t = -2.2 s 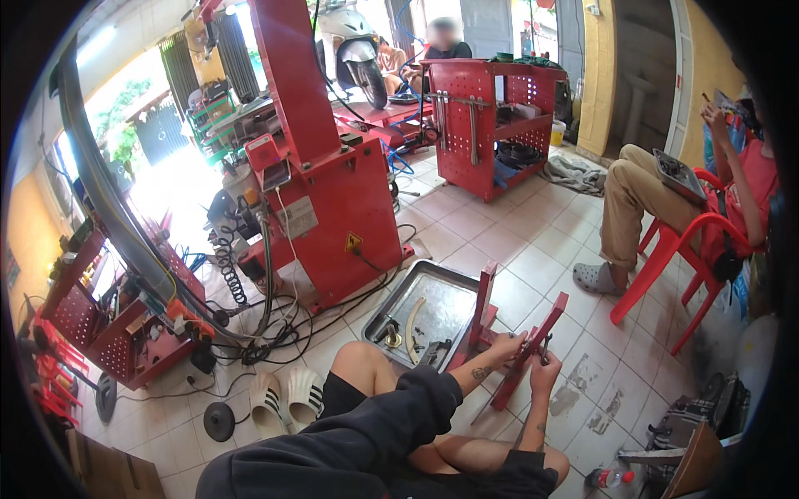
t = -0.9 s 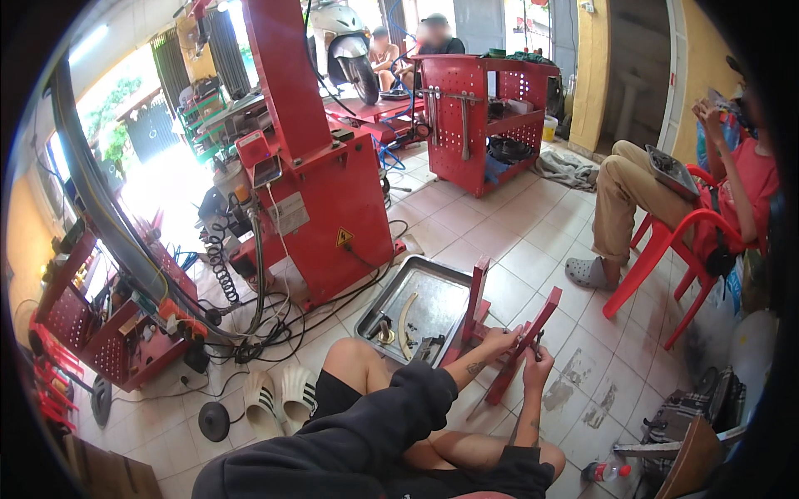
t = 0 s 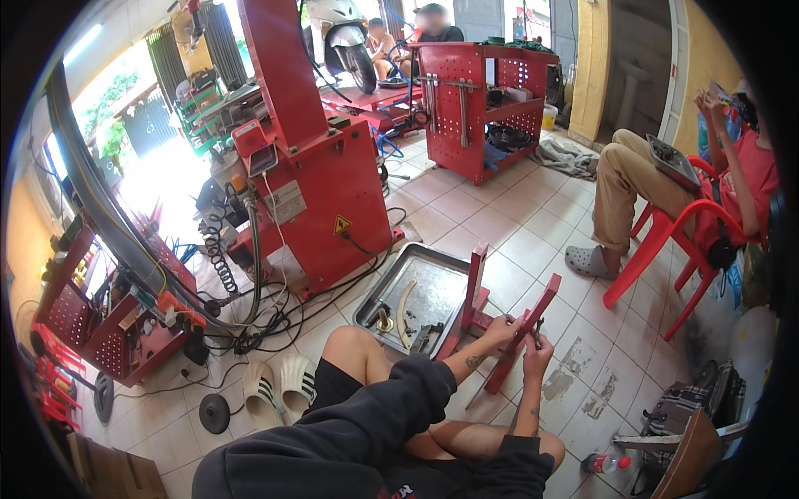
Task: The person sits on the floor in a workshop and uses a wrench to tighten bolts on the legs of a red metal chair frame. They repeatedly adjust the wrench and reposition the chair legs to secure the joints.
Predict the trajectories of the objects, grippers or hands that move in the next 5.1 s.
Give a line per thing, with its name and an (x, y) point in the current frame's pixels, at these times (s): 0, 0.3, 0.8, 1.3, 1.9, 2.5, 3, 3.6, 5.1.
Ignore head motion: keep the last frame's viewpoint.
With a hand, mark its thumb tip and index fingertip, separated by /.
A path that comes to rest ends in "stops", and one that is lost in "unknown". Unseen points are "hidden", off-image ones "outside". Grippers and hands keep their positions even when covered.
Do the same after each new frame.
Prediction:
silver combination wrench: (537, 336) (539, 333) (534, 333) (537, 338) (554, 340) (556, 319) (558, 302) hidden hidden
left hand: (523, 319)/(520, 328) (523, 323)/(521, 326) (519, 319)/(519, 320) (515, 326)/(519, 317) (527, 333)/(519, 323) (516, 328)/(507, 326) (532, 329)/(521, 323) stops
right hand: (530, 333)/(528, 334) (530, 332)/(529, 332) (523, 333)/(524, 331) (535, 338)/(530, 335) (548, 330)/(550, 334) (541, 327)/(541, 335) (554, 300)/(559, 294) (555, 293)/(560, 292) (541, 321)/(535, 327)

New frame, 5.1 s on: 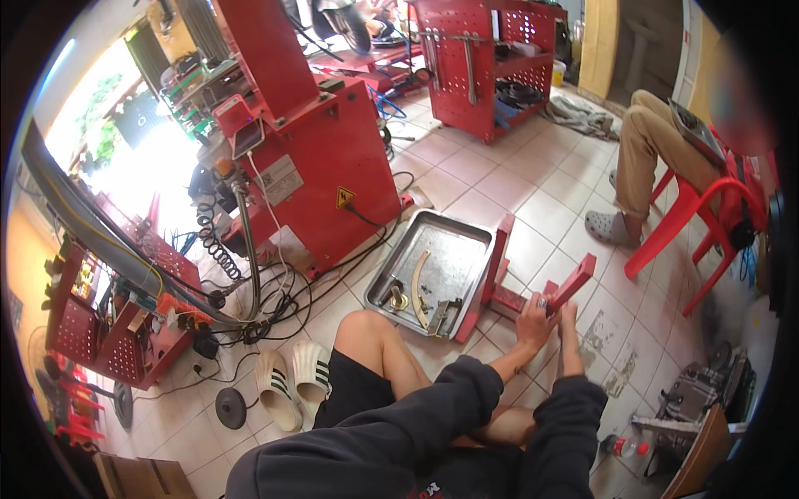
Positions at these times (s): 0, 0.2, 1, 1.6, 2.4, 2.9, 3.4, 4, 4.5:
silver combination wrench: hidden hidden (536, 349) (565, 317) hidden hidden (522, 343) (541, 338) (544, 338)
left hand: (558, 307)/(550, 298) (551, 307)/(544, 299) (550, 306)/(532, 295) (556, 306)/(546, 297) (557, 307)/(547, 296) (560, 305)/(550, 300) (536, 304)/(529, 301) (553, 310)/(544, 298) (555, 306)/(545, 295)
right hand: (559, 293)/(553, 299) (541, 323)/(534, 326) (530, 349)/(538, 330) (565, 317)/(565, 321) (543, 322)/(538, 327) (545, 340)/(537, 332) (519, 336)/(527, 322) (534, 352)/(539, 334) (540, 344)/(548, 335)

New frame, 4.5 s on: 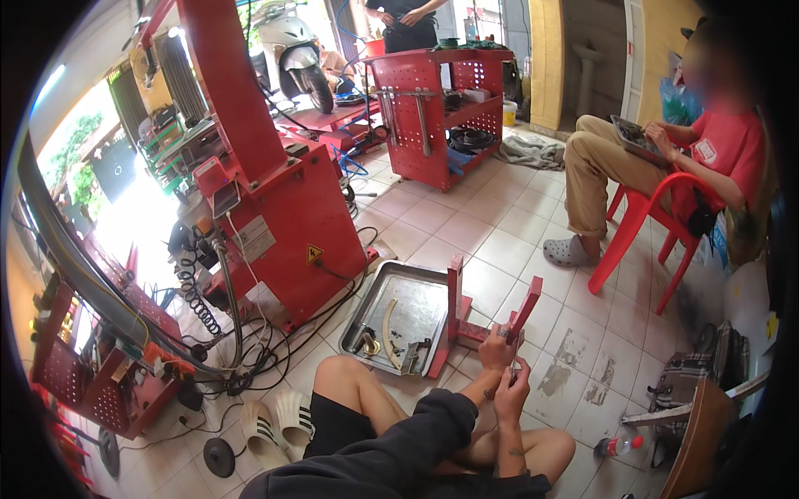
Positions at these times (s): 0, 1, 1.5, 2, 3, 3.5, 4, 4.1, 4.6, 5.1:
silver combination wrench: (514, 362) hidden hidden (516, 371) (536, 379) (537, 384) (527, 381) (535, 381) (499, 388) (508, 385)
small steel bolt: hidden hidden hidden hidden hidden hidden hidden hidden (457, 361) (479, 369)
left hand: (522, 331)/(511, 323) (529, 333)/(520, 325) (524, 332)/(513, 327) (525, 333)/(512, 330) (430, 365)/(416, 367) (403, 344)/(403, 340) (404, 341)/(403, 343) (407, 336)/(404, 339) (450, 356)/(453, 348) (476, 367)/(472, 364)
right hand: (510, 367)/(517, 358) (533, 321)/(526, 327) (506, 380)/(504, 376) (512, 369)/(517, 357) (537, 371)/(522, 385) (532, 377)/(517, 385) (524, 375)/(508, 383) (531, 376)/(514, 382) (480, 375)/(482, 370) (484, 372)/(485, 368)

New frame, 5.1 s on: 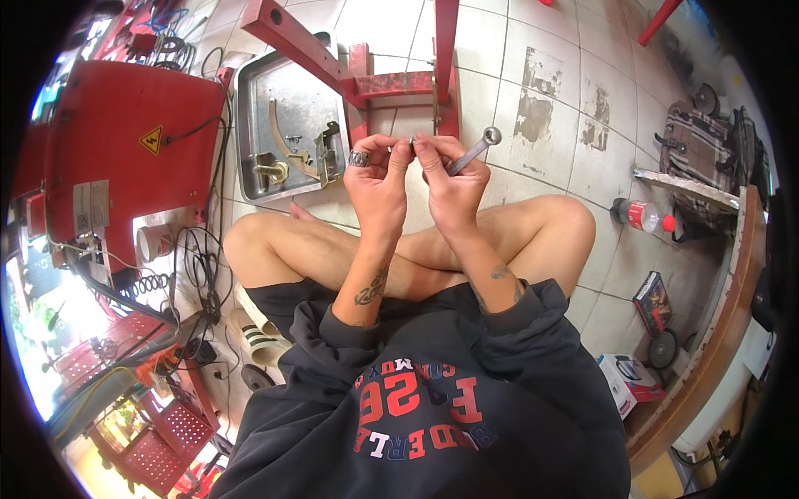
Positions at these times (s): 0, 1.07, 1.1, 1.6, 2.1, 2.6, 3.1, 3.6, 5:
silver combination wrench: (469, 155) (504, 139) (505, 137) (484, 141) (460, 134) (497, 123) (517, 122) (515, 119) (528, 150)
small steel bolt: (411, 145) (432, 137) (437, 138) hidden hidden hidden hidden hidden hidden
left hand: (404, 144)/(396, 141) (431, 149)/(429, 129) (430, 150)/(427, 131) (441, 136)/(443, 131) (432, 154)/(427, 151) (446, 135)/(452, 125) (444, 163)/(435, 155) (439, 148)/(428, 129) (452, 126)/(438, 114)
right hand: (421, 147)/(419, 139) (451, 139)/(448, 131) (451, 139)/(447, 132) (455, 139)/(443, 138) (447, 137)/(439, 131) (463, 130)/(461, 123) (497, 113)/(492, 110) (497, 113)/(495, 110) (495, 123)/(494, 118)

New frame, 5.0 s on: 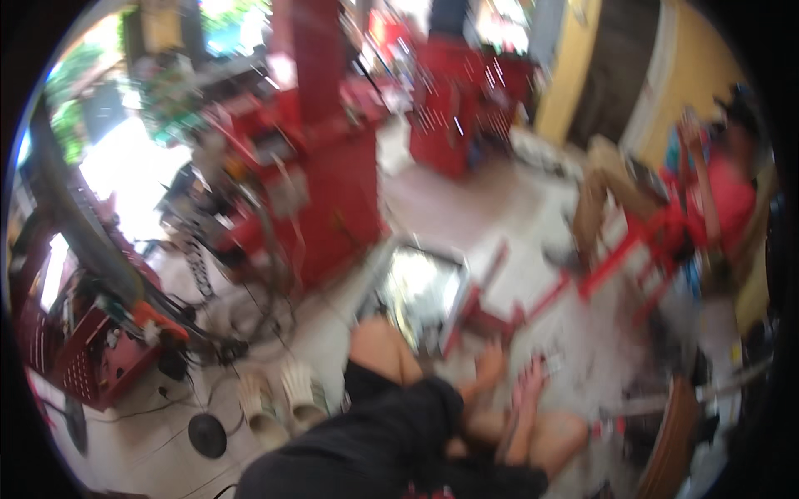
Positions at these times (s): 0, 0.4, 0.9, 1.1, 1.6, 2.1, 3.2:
long flat brass-coloured lever arm: hidden (500, 363) (497, 365) (503, 368) (509, 345) (508, 344) hidden
left hand: (501, 354)/(495, 344) (511, 345)/(504, 343) (511, 344)/(508, 338) (511, 344)/(508, 341) (511, 344)/(510, 338) (509, 346)/(508, 338) (504, 334)/(504, 319)
right hand: (534, 354)/(533, 352) (542, 358)/(540, 357) (542, 351)/(540, 351) (541, 351)/(539, 351) (539, 351)/(536, 352) (524, 354)/(522, 355) (487, 364)/(482, 366)

